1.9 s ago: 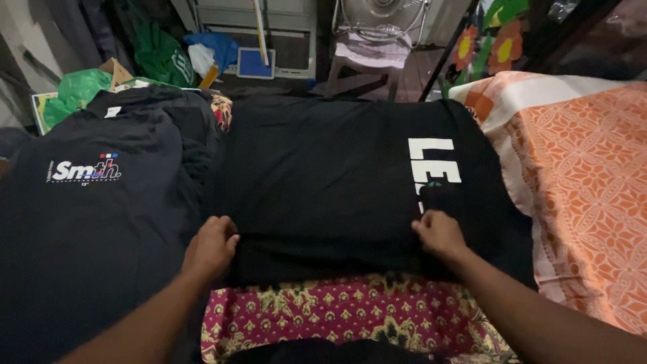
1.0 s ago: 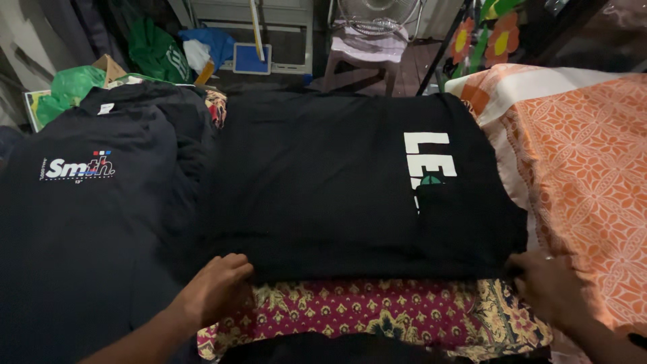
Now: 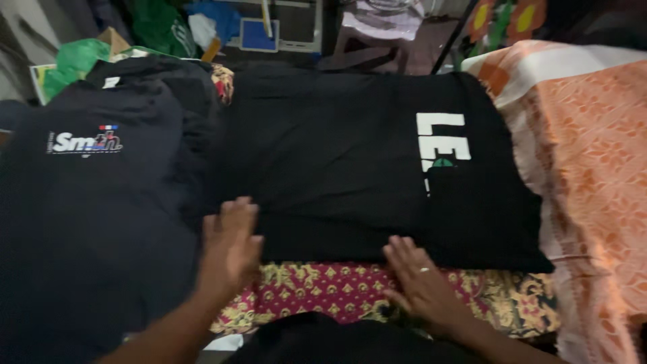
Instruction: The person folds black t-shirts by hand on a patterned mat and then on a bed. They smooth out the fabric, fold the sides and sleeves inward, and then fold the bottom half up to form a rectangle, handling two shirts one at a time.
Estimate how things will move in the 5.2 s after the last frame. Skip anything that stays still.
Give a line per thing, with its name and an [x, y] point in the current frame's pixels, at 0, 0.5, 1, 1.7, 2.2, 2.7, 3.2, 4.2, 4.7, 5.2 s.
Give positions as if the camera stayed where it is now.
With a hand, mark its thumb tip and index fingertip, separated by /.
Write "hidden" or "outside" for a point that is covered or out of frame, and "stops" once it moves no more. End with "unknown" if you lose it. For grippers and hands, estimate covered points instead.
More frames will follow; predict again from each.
black t-shirt with white letters and green leaf print: [364, 170] [361, 165] [366, 161] [369, 161] [368, 162] [373, 172] [366, 176] [360, 208] [360, 199] [364, 201]
left hand: [259, 237]/[254, 204] [286, 252]/[288, 222] [283, 247]/[285, 220] [287, 249]/[288, 222] [287, 250]/[288, 223] [268, 261]/[247, 240] [186, 248]/[189, 251] [253, 276]/[246, 262] [343, 306]/[357, 277] [253, 281]/[260, 242]
right hand: [382, 286]/[388, 242] [471, 254]/[482, 222] [438, 182]/[457, 157] [476, 177]/[501, 158] [432, 199]/[442, 166] [483, 288]/[480, 258] [489, 276]/[481, 252] [442, 234]/[444, 214] [416, 290]/[421, 250] [482, 336]/[476, 288]

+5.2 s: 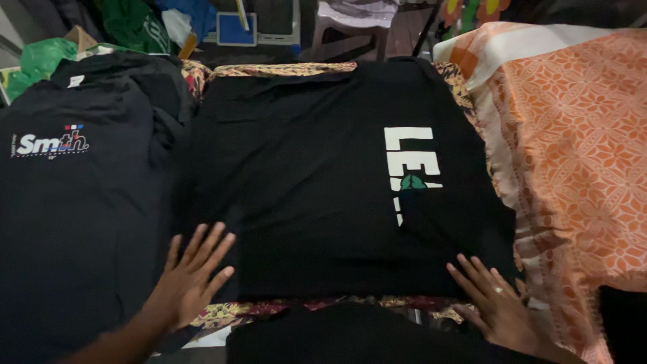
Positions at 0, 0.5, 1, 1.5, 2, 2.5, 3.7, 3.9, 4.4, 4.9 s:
black t-shirt with white letters and green leaf print: [336, 185] [341, 184] [336, 197] [331, 190] [326, 177] [325, 165] [341, 206] [344, 203] [339, 200] [330, 208]
left hand: [229, 271]/[233, 232] [224, 289]/[224, 254] [146, 279]/[144, 289] [154, 283]/[139, 269] [215, 113]/[213, 90] [233, 83]/[234, 68] [218, 164]/[213, 149] [235, 168]/[231, 151] [239, 210]/[235, 198] [211, 268]/[213, 240]
right hand: [455, 308]/[449, 263] [429, 261]/[437, 223] [428, 270]/[433, 232] [424, 261]/[427, 223] [440, 94]/[441, 94] [430, 44]/[429, 42] [449, 169]/[470, 141] [422, 165]/[428, 144] [439, 143]/[436, 127] [419, 218]/[410, 196]

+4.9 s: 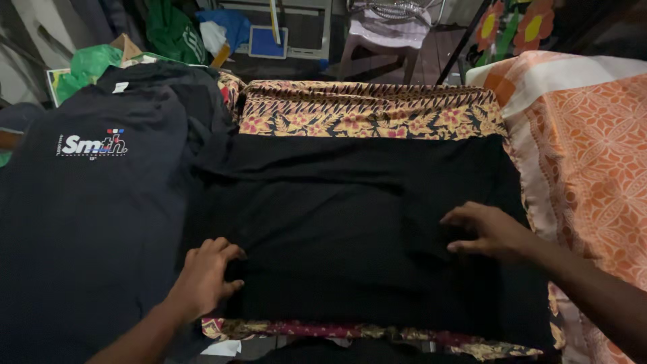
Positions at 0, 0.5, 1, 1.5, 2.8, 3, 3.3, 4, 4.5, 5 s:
black t-shirt with white letters and green leaf print: [364, 233] [365, 234] [373, 237] [372, 234] [366, 214] [364, 220] [363, 217] [348, 210] [343, 203] [349, 198]
left hand: [240, 286]/[243, 257] [217, 291]/[219, 273] [201, 304]/[201, 293] [181, 319]/[185, 308] [231, 233]/[208, 213] [228, 188]/[217, 162] [246, 161]/[247, 143] [203, 129]/[196, 122] [326, 176]/[325, 149] [279, 155]/[276, 135]
right hand: [457, 251]/[448, 226] [496, 272]/[499, 233] [521, 244]/[518, 230] [564, 297]/[561, 274] [481, 267]/[495, 238] [474, 273]/[493, 236] [471, 273]/[493, 237] [467, 261]/[489, 224] [328, 168]/[336, 142] [330, 172]/[334, 143]

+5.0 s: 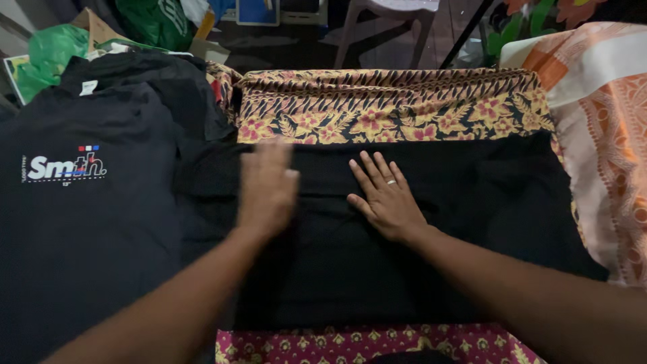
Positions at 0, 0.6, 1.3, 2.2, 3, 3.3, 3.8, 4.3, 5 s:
black t-shirt with white letters and green leaf print: [376, 231] [384, 237] [375, 230] [375, 234] [397, 239] [398, 250] [408, 253] [412, 236] [401, 234]
left hand: [287, 179]/[281, 152] [320, 179]/[313, 157] [207, 161]/[208, 141] [361, 201]/[360, 170] [386, 324]/[384, 281] [380, 337]/[381, 291] [492, 264]/[468, 207] [548, 195]/[530, 186] [496, 196]/[478, 160]
right hand: [351, 198]/[354, 161] [415, 186]/[425, 152] [409, 182]/[418, 148] [380, 205]/[383, 167] [462, 202]/[483, 168] [488, 194]/[489, 163] [547, 219]/[546, 205] [564, 197]/[550, 152] [564, 207]/[589, 189]

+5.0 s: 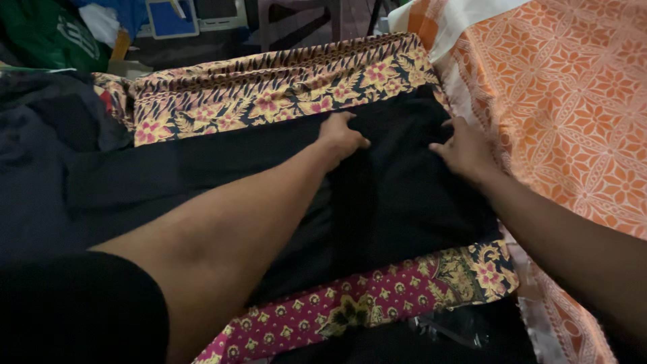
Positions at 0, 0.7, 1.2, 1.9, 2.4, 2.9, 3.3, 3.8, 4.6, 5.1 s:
black t-shirt with white letters and green leaf print: [298, 202] [281, 216] [278, 239] [261, 244] [253, 239] [252, 233] [268, 220] [261, 226] [275, 218] [275, 222]
left hand: [368, 148]/[352, 120] [206, 324]/[196, 298] [228, 349]/[215, 303] [178, 349]/[171, 331] [147, 327]/[146, 281] [218, 275]/[201, 235] [153, 302]/[149, 261] [312, 275]/[307, 234] [102, 287]/[53, 273] [89, 295]/[83, 291]
right hand: [432, 146]/[449, 126] [464, 240]/[475, 214] [382, 306]/[371, 276] [374, 311]/[375, 303] [353, 279]/[373, 291] [222, 308]/[224, 255] [376, 261]/[379, 221] [367, 240]/[387, 203] [377, 244]/[396, 204] [370, 247]/[391, 207]

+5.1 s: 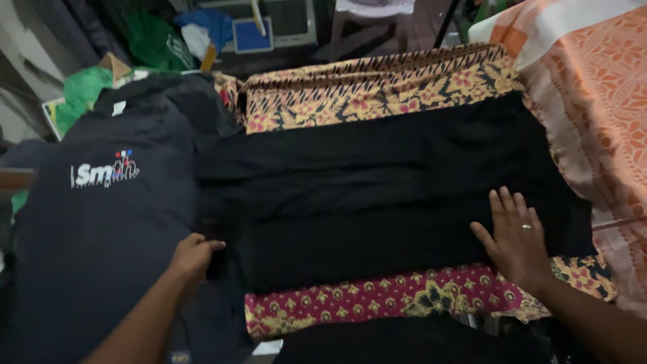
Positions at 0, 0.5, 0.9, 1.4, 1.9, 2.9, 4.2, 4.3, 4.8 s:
black t-shirt with white letters and green leaf print: [384, 196] [394, 196] [406, 192] [400, 190] [392, 193] [412, 196] [419, 196] [421, 191] [412, 197]
left hand: [223, 244]/[213, 242] [276, 226]/[261, 202] [293, 191]/[284, 187] [259, 143]/[253, 125] [225, 115]/[234, 120] [311, 120]/[311, 117] [304, 126]/[300, 113] [308, 116]/[306, 106] [316, 123]/[313, 119]
right hand: [476, 226]/[498, 191] [476, 225]/[497, 189] [477, 224]/[498, 189] [292, 253]/[302, 217] [256, 306]/[261, 289] [316, 266]/[328, 251] [328, 269]/[337, 262] [322, 265]/[340, 249] [318, 274]/[329, 264]

